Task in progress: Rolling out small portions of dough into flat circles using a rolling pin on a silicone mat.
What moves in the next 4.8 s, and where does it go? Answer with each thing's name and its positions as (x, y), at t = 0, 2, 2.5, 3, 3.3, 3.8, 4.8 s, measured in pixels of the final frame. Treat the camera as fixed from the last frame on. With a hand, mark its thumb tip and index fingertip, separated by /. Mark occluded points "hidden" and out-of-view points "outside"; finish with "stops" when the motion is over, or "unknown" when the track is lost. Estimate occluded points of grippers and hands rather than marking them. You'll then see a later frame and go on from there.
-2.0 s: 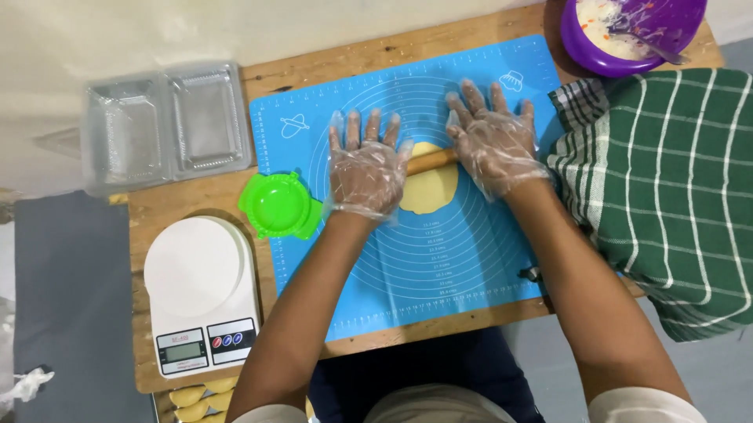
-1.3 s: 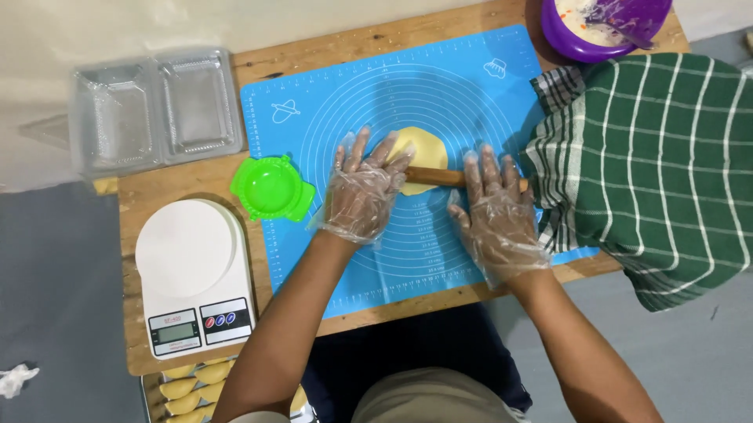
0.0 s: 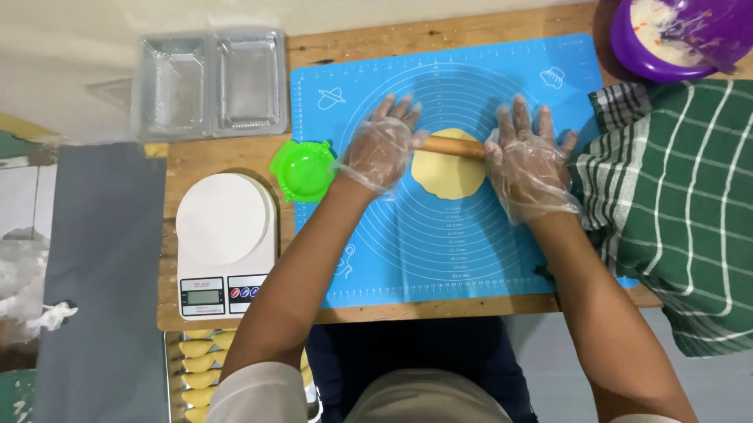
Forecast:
wooden rolling pin: (459, 147) (468, 190) (467, 181) (467, 159) (465, 156) (456, 169) (464, 187)
left hand: (427, 136)/(417, 111) (401, 205)/(416, 182) (424, 168)/(410, 144) (445, 93)/(435, 61) (454, 93)/(455, 58) (422, 124)/(426, 87) (403, 208)/(413, 174)
right hand: (494, 144)/(505, 113) (494, 215)/(501, 174) (494, 193)/(487, 161) (502, 158)/(516, 122) (498, 160)/(516, 124) (477, 192)/(485, 154) (479, 225)/(476, 179)

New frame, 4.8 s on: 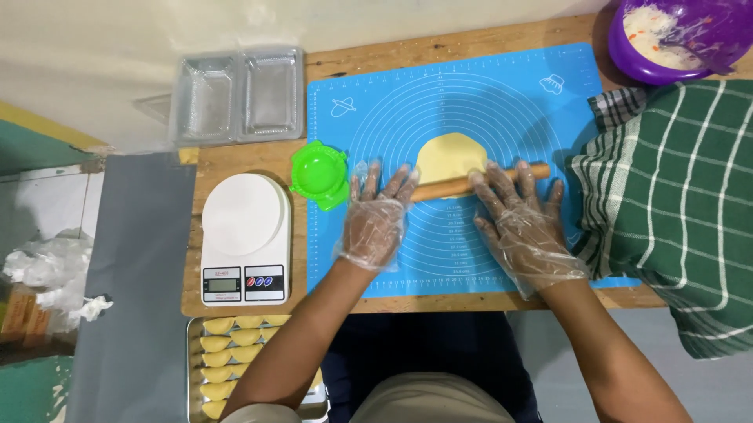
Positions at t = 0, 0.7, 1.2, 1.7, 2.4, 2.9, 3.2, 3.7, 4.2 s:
wooden rolling pin: (464, 184) (462, 196) (468, 158) (464, 141) (488, 172) (480, 194) (473, 201) (453, 173) (448, 151)
left hand: (405, 204)/(415, 172) (414, 202)/(414, 182) (439, 154)/(425, 120) (430, 131)/(427, 100) (446, 165)/(454, 139) (436, 182)/(444, 161) (430, 188)/(429, 171) (417, 172)/(399, 156) (398, 109)/(381, 88)
right hand: (479, 221)/(476, 177) (493, 209)/(495, 176) (491, 145)/(501, 114) (557, 93)/(513, 65) (497, 199)/(517, 158) (476, 241)/(503, 194) (477, 254)/(493, 211) (476, 176)/(474, 144) (470, 125)/(480, 98)

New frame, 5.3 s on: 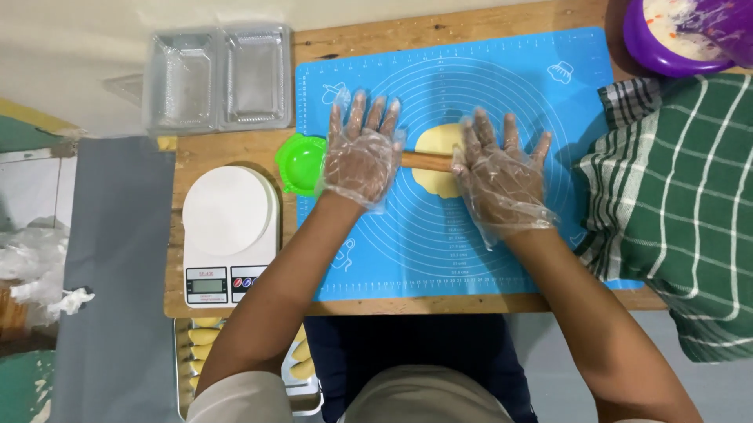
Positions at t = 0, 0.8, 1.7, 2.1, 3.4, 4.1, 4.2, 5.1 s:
wooden rolling pin: (440, 163) (447, 191) (452, 150) (449, 146) (449, 194) (455, 145) (454, 135) (471, 154)
left hand: (403, 141)/(397, 106) (396, 200)/(404, 169) (427, 108)/(415, 76) (439, 95)/(441, 64) (408, 195)/(402, 168) (429, 123)/(415, 90) (423, 102)/(411, 71) (455, 145)/(445, 108)
right hand: (458, 164)/(468, 123) (461, 221)/(463, 177) (474, 137)/(482, 102) (472, 137)/(494, 100) (453, 235)/(460, 190) (472, 117)/(478, 80) (460, 92)/(466, 54) (495, 148)/(492, 111)

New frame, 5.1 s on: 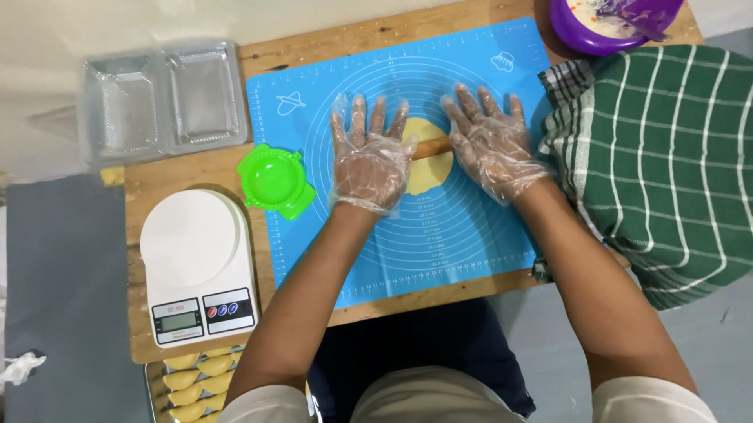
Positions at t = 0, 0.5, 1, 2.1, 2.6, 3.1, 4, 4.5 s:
wooden rolling pin: (433, 147) (445, 166) (438, 182) (422, 177) (434, 148) (414, 157) (406, 175) (402, 184)
left hand: (417, 139)/(402, 105) (414, 158)/(418, 131) (405, 166)/(406, 153) (385, 160)/(393, 155) (410, 117)/(414, 89) (339, 103)/(368, 98) (367, 177)/(357, 147) (366, 193)/(355, 161)
right hand: (454, 138)/(446, 104) (463, 201)/(470, 149) (449, 243)/(463, 187) (444, 190)/(458, 197) (452, 179)/(471, 133) (430, 210)/(444, 159) (422, 217)/(437, 174) (422, 237)/(429, 185)

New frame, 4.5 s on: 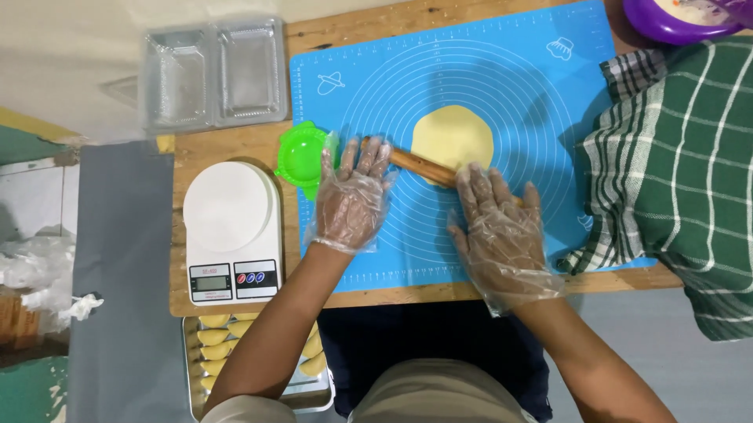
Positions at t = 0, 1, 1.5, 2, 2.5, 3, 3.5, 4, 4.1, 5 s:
wooden rolling pin: (433, 172) (461, 141) (469, 167) (464, 189) (478, 158) (555, 126) (561, 134) stops
flat round piece of yellow dough: (453, 145) (453, 148) (454, 146) (451, 146) (451, 146) (447, 152) (452, 152) (454, 153) (448, 121) (444, 143)
left hand: (396, 178)/(388, 145) (423, 142)/(423, 126) (430, 157)/(434, 135) (412, 181)/(418, 162) (388, 77)/(389, 68) (446, 116)/(445, 112) (452, 103)/(446, 111) (458, 111)/(461, 108) (448, 82)/(451, 79) (388, 141)/(400, 141)
right hand: (449, 229)/(461, 175) (493, 134)/(505, 105) (478, 202)/(509, 158) (469, 241)/(487, 199) (514, 218)/(507, 186) (560, 181)/(564, 156) (485, 154)/(498, 126) (477, 133)/(474, 128) (477, 109)/(472, 100) (481, 178)/(488, 168)

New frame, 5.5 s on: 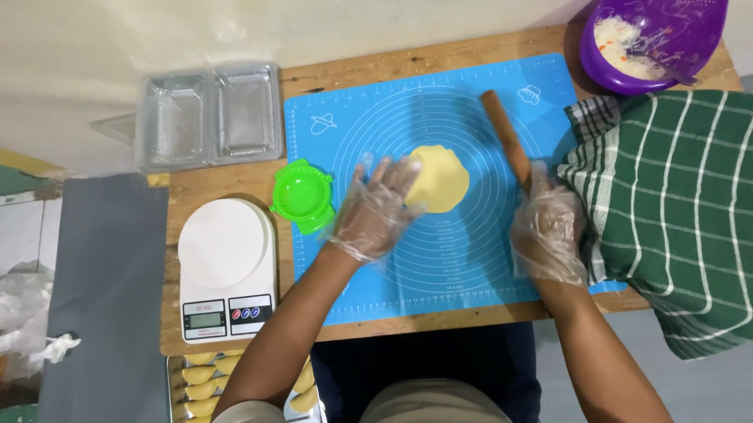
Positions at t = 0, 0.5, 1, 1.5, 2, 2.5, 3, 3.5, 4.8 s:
wooden rolling pin: (520, 162) (463, 209) (478, 177) (477, 168) (475, 203) (467, 228) (449, 190) (442, 160) (436, 213)
left hand: (423, 211)/(419, 167) (445, 189)/(431, 150) (451, 148)/(443, 118) (458, 132)/(443, 101) (441, 184)/(441, 158) (414, 220)/(417, 196) (416, 188)/(400, 159) (399, 121)/(391, 93) (390, 218)/(392, 189)
right hand: (520, 194)/(532, 178) (476, 224)/(469, 200) (492, 149)/(511, 120) (489, 136)/(506, 100) (470, 219)/(498, 173) (451, 271)/(478, 222) (468, 188)/(470, 151) (460, 123)/(477, 91) (443, 252)/(449, 205)

